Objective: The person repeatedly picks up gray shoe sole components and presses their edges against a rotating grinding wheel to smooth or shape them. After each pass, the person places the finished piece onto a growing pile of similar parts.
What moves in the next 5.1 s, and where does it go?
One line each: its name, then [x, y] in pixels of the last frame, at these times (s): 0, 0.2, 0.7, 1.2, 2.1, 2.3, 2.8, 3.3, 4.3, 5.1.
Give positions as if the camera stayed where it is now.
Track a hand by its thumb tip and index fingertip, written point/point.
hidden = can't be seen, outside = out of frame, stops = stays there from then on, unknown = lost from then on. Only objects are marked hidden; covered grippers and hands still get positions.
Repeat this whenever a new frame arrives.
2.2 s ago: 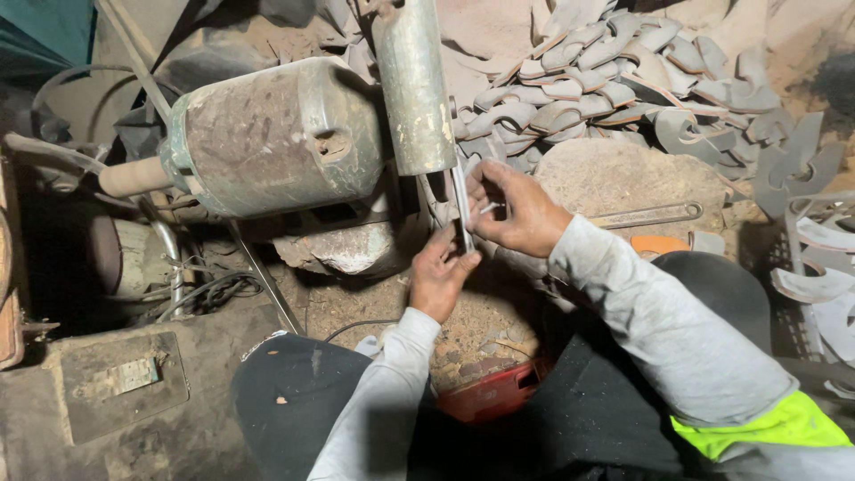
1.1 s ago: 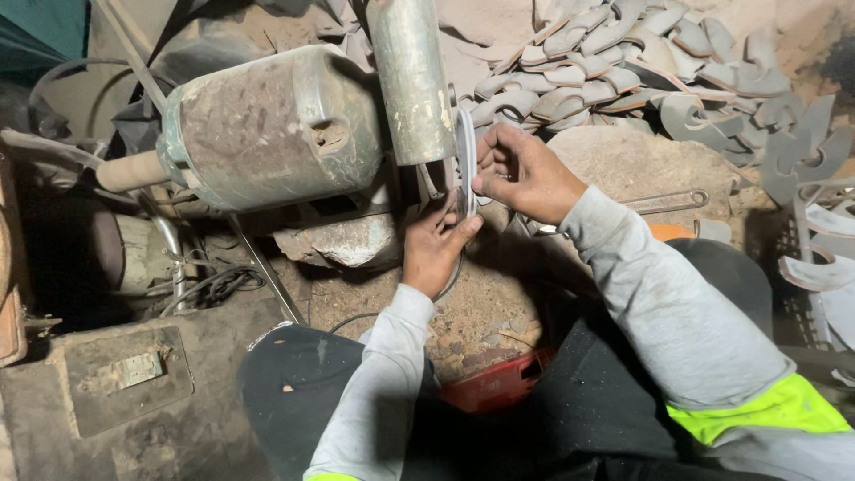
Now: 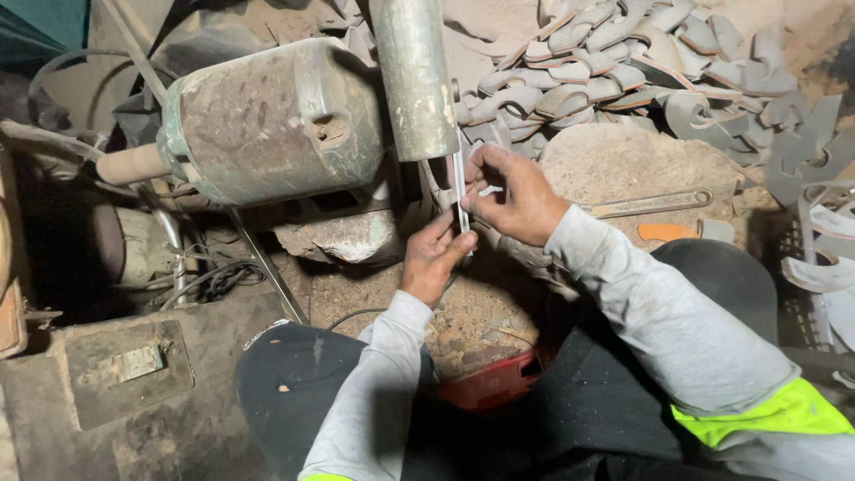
gray curved shoe sole piece: [460, 191] [465, 202] [473, 184] [472, 215] [470, 167] [465, 166] [479, 171] [466, 177] [467, 181] [478, 182]
left hand: [473, 239]/[466, 203] [486, 255]/[468, 216] [477, 240]/[451, 199] [487, 257]/[463, 219] [482, 223]/[469, 183] [478, 221]/[476, 187] [486, 226]/[474, 193] [479, 222]/[477, 191] [480, 220]/[478, 188] [488, 239]/[465, 200]
right hand: [467, 203]/[472, 184] [481, 231]/[467, 202] [487, 202]/[482, 169] [490, 227]/[481, 201] [474, 179]/[478, 156] [471, 177]/[473, 154] [479, 186]/[481, 151] [470, 174]/[475, 149] [473, 174]/[480, 145] [485, 191]/[483, 161]

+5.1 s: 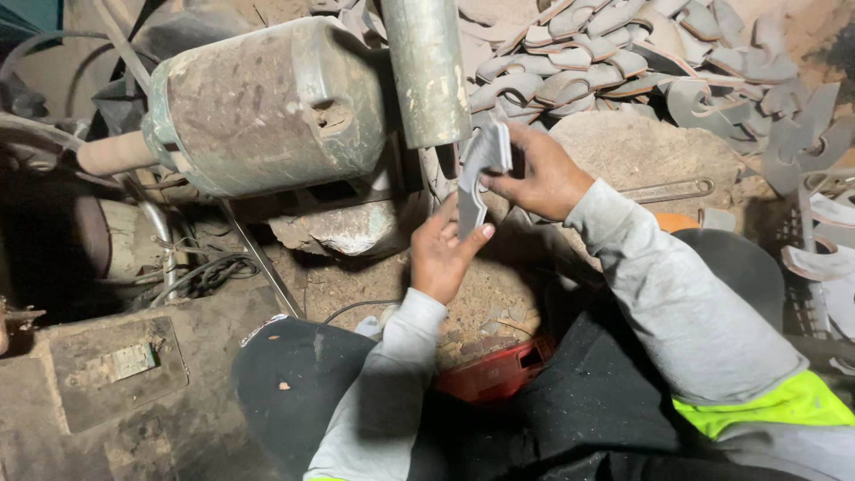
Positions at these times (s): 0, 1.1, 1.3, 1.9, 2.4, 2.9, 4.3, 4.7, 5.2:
gray curved shoe sole piece: [478, 171] [466, 189] [471, 214] [467, 190] [480, 173] [476, 201] [466, 235] [406, 275] hidden
left hand: [488, 230]/[464, 190] [482, 233]/[486, 214] [492, 261]/[485, 236] [485, 237]/[485, 209] [492, 235]/[475, 196] [491, 251]/[470, 214] [482, 283]/[459, 246] [376, 311]/[352, 283] [259, 432]/[239, 434]
right hand: [486, 180]/[484, 150] [470, 182]/[476, 166] [476, 212]/[475, 197] [471, 182]/[479, 169] [487, 181]/[484, 146] [481, 208]/[471, 183] [491, 239]/[474, 230] [515, 241]/[509, 225] [508, 175]/[520, 158]

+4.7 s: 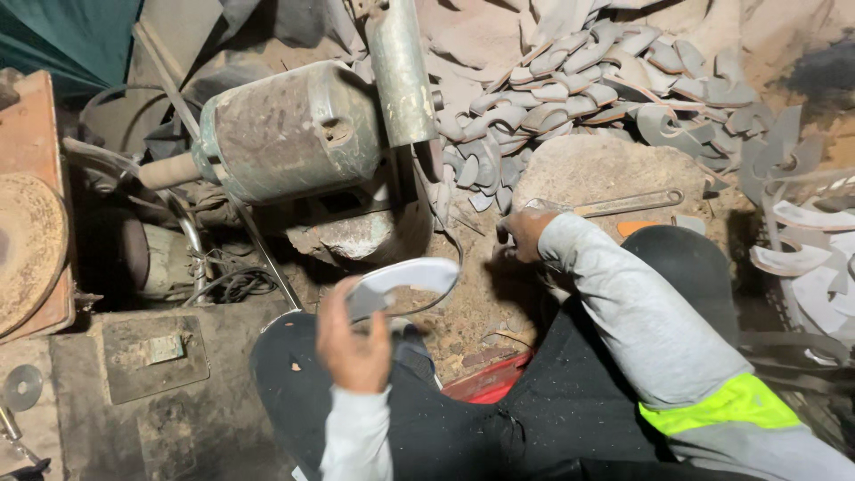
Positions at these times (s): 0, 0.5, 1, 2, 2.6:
gray curved shoe sole piece: hidden hidden hidden [485, 186] [485, 148]
left hand: [378, 311]/[356, 284] [270, 437]/[252, 439] [323, 336]/[322, 330] [475, 340]/[471, 324] [483, 322]/[474, 302]
right hand: [509, 254]/[504, 241] [502, 196]/[514, 182] [477, 166]/[487, 162] [463, 233]/[491, 212] [493, 146]/[501, 142]

